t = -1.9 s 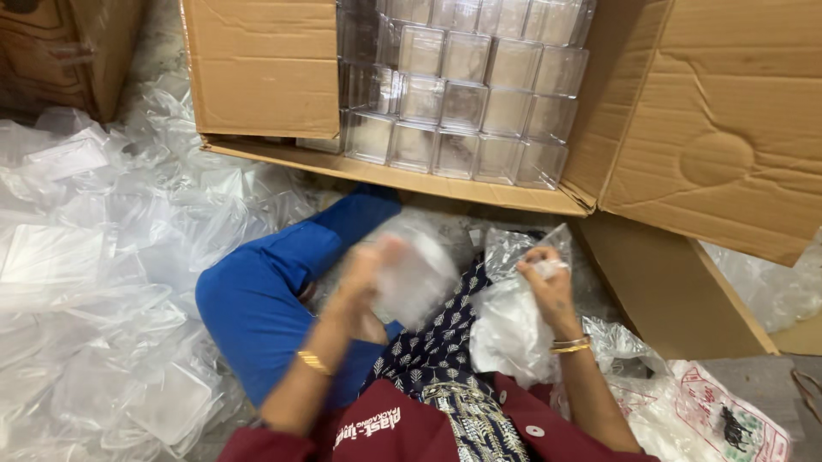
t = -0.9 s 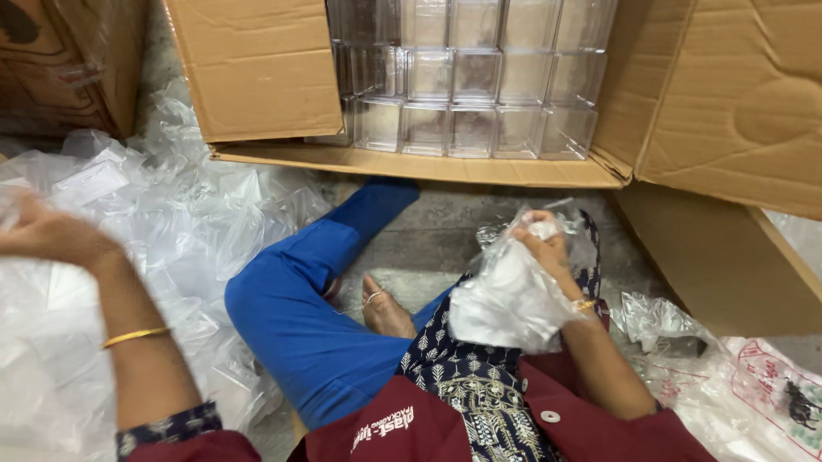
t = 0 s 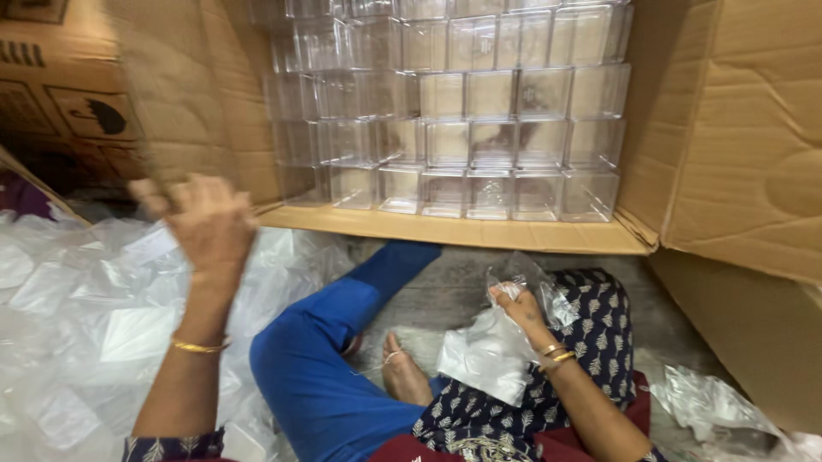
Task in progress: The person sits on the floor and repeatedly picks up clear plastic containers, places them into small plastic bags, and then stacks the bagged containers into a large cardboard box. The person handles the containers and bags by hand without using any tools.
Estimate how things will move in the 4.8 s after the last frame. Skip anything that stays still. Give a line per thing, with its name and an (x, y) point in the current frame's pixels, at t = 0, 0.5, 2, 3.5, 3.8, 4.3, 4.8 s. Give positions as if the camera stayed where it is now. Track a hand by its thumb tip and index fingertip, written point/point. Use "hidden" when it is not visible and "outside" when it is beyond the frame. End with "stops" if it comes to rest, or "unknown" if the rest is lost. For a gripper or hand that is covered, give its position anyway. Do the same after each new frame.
bunch of small plastic bags: (488, 353) (475, 353) (476, 357) (459, 330) (466, 340) (485, 354) (488, 385)
large cardboard box with flaps: (450, 122) (426, 106) (431, 203) stops
clear plastic container: hidden hidden hidden (378, 35) (431, 276) hidden hidden
small clear plastic bag: hidden hidden hidden hidden hidden (546, 325) (487, 406)
left hand: (244, 201)/(215, 186) (224, 194)/(159, 176) (268, 161)/(234, 138) (419, 30)/outside (415, 305)/(430, 248) (449, 319)/(440, 277) (429, 389)/(426, 371)
right hand: (492, 288)/(492, 295) (482, 303)/(484, 295) (484, 307)/(505, 273) (459, 267)/(458, 253) (454, 292)/(449, 284) (495, 320)/(495, 315) (502, 312)/(506, 310)

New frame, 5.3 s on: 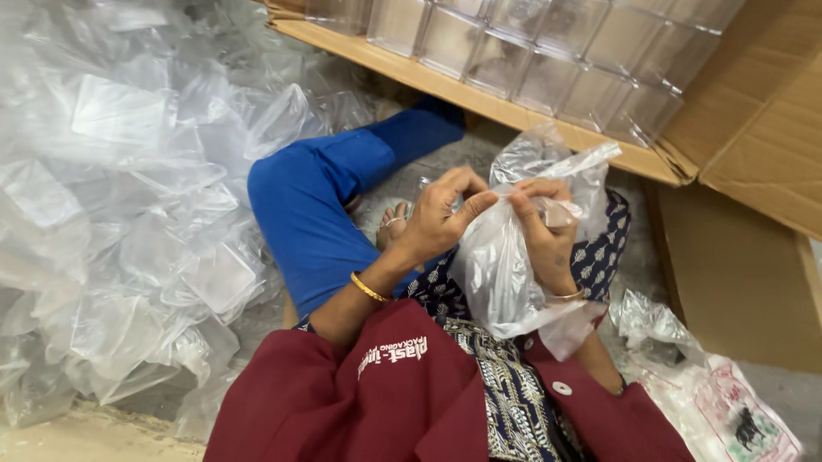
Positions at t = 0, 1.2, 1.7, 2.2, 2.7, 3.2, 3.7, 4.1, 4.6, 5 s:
bunch of small plastic bags: (507, 263) (474, 264) (472, 265) (462, 265) (470, 266) (466, 269) (471, 267) (468, 236) (444, 227) (438, 224)
small clear plastic bag: (507, 267) (471, 269) (466, 269) (459, 266) (466, 261) (472, 247) (468, 245) (452, 207) (430, 175) (437, 182)
left hand: (492, 202)/(484, 197) (461, 181)/(456, 190) (437, 188)/(445, 197) (455, 193)/(461, 208) (446, 191)/(450, 206) (433, 190)/(443, 200) (414, 194)/(427, 201) (410, 199)/(413, 192) (407, 182)/(411, 181) (404, 189)/(400, 187)
right hand: (516, 199)/(525, 197) (488, 197)/(506, 196) (515, 201)/(504, 211) (489, 201)/(492, 209) (496, 218)/(506, 218) (512, 206)/(512, 211) (516, 212)/(519, 217) (477, 215)/(475, 207) (462, 197)/(455, 199) (452, 208)/(456, 209)

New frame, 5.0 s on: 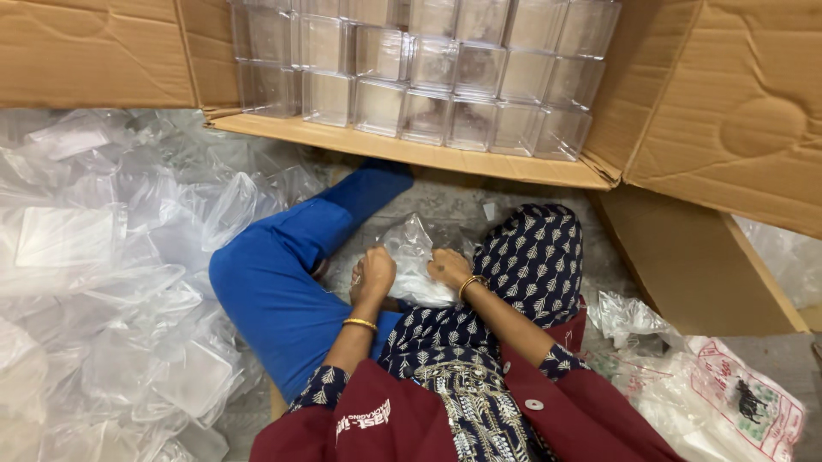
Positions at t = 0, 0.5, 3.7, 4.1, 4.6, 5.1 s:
bunch of small plastic bags: (421, 282) (430, 281) (401, 238) (400, 239) (401, 238) (447, 215)
clear plastic container: hidden hidden outside outside outside (388, 195)
left hand: (381, 258)/(378, 256) (389, 227)/(391, 228) outside outside outside (384, 223)/(371, 178)
right hand: (431, 264)/(435, 264) (438, 242)/(436, 244) (393, 198)/(400, 210) (392, 197)/(401, 208) (394, 197)/(398, 200) (461, 192)/(459, 193)

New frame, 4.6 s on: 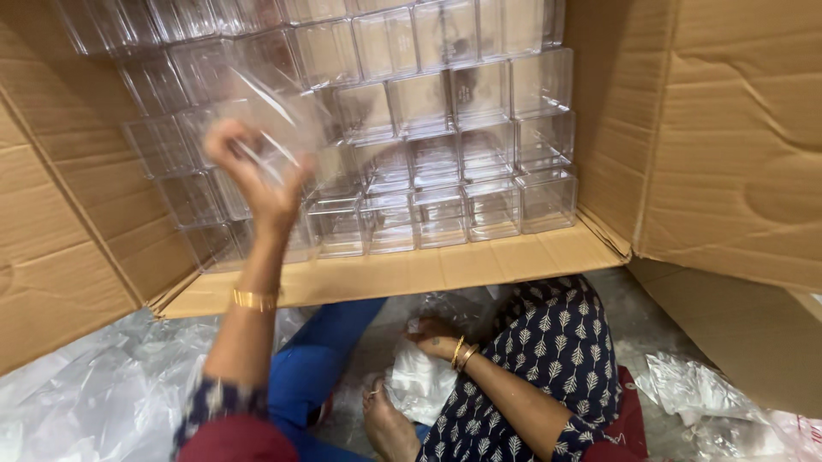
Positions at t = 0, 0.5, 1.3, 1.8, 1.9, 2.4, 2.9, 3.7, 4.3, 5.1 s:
bunch of small plastic bags: (419, 381) (461, 369) outside outside outside outside outside outside outside outside
clear plastic container: (272, 122) (387, 374) hidden hidden hidden hidden hidden (426, 387) stops
left hand: (308, 153)/(238, 125) (391, 401)/(364, 354) outside outside outside outside outside outside outside outside
right hand: (399, 336)/(406, 331) (471, 336)/(468, 337) outside/(479, 461) (465, 458)/(465, 455) outside (467, 446)/(473, 454) (470, 443)/(468, 455) outside outside outside

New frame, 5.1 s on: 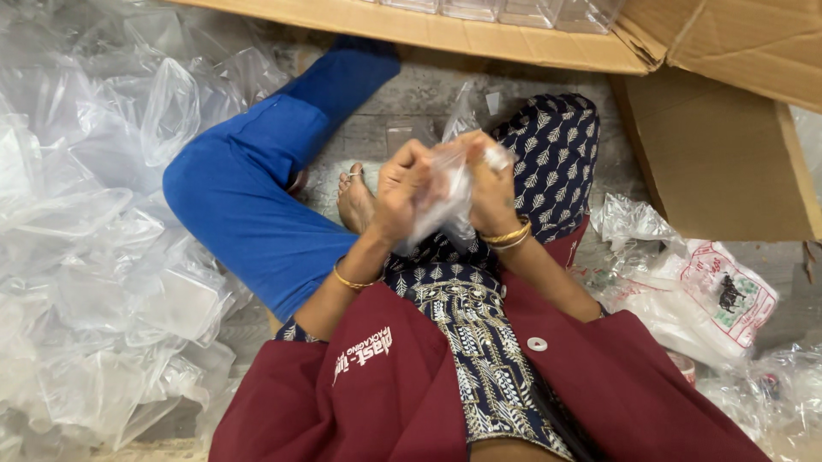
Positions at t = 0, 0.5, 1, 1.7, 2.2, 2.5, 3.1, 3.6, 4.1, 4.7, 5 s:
bunch of small plastic bags: (452, 199) (429, 189) (497, 182) (483, 183) (553, 73) (527, 3) outside outside (470, 146) (505, 112) (562, 36)
clear plastic container: (408, 141) (408, 141) (482, 160) (406, 200) hidden hidden hidden hidden hidden hidden hidden
small clear plastic bag: (439, 195) (415, 167) (483, 162) (404, 194) hidden hidden hidden hidden hidden hidden hidden
clear plastic container: hidden hidden hidden hidden hidden hidden hidden outside (413, 123) (417, 131) (417, 131)
left hand: (428, 164)/(432, 173) (380, 149)/(372, 142) (440, 125)/(442, 123) (383, 146)/(400, 152) (36, 227)/(16, 232) outside unknown
right hand: (481, 139)/(461, 151) (445, 152)/(448, 144) (525, 138)/(521, 139) (478, 116)/(480, 113) outside outside unknown

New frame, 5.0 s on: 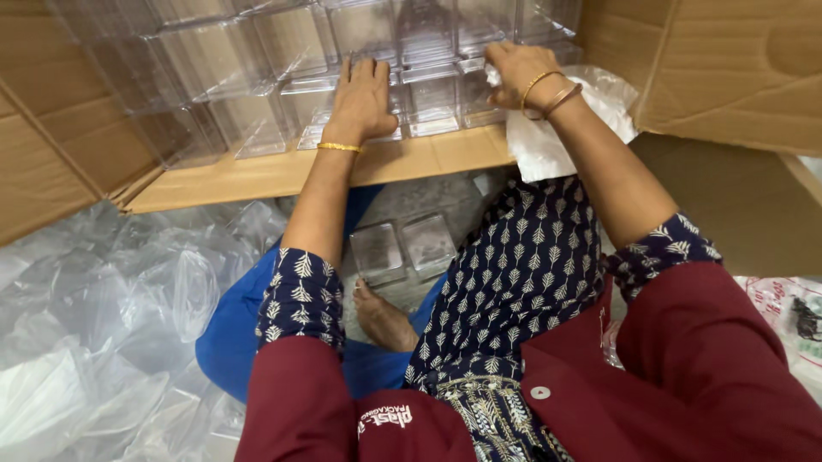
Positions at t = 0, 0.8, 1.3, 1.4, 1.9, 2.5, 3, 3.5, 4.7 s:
bunch of small plastic bags: (559, 131) (556, 262) (536, 236) (549, 170) (592, 134) (530, 259) (510, 326) (530, 415) (522, 422)
clear plastic container: (372, 113) (390, 266) stops
clear plastic container: (485, 92) (443, 250) (443, 261) (443, 261) (443, 261) (443, 261) hidden hidden hidden
clear plastic container: hidden (447, 116) (447, 116) (447, 116) (448, 103) (380, 256) (387, 253) stops
clear plastic container: hidden (560, 102) (560, 102) (560, 99) (559, 84) (452, 262) (439, 315) (486, 414) (496, 404)
left hand: (387, 114)/(385, 68) (392, 275)/(393, 236) (404, 184)/(396, 169) (424, 137)/(414, 110) (443, 118)/(436, 74) (379, 262)/(371, 237) (419, 295)/(417, 251) (498, 433)/(477, 352) (502, 402)/(477, 328)
right hand: (492, 96)/(492, 52) (482, 263)/(475, 226) (500, 184)/(486, 166) (533, 115)/(532, 101) (558, 88)/(568, 63) (450, 270)/(432, 232) (463, 363)/(451, 249) (496, 417)/(500, 312) (495, 406)/(500, 321)

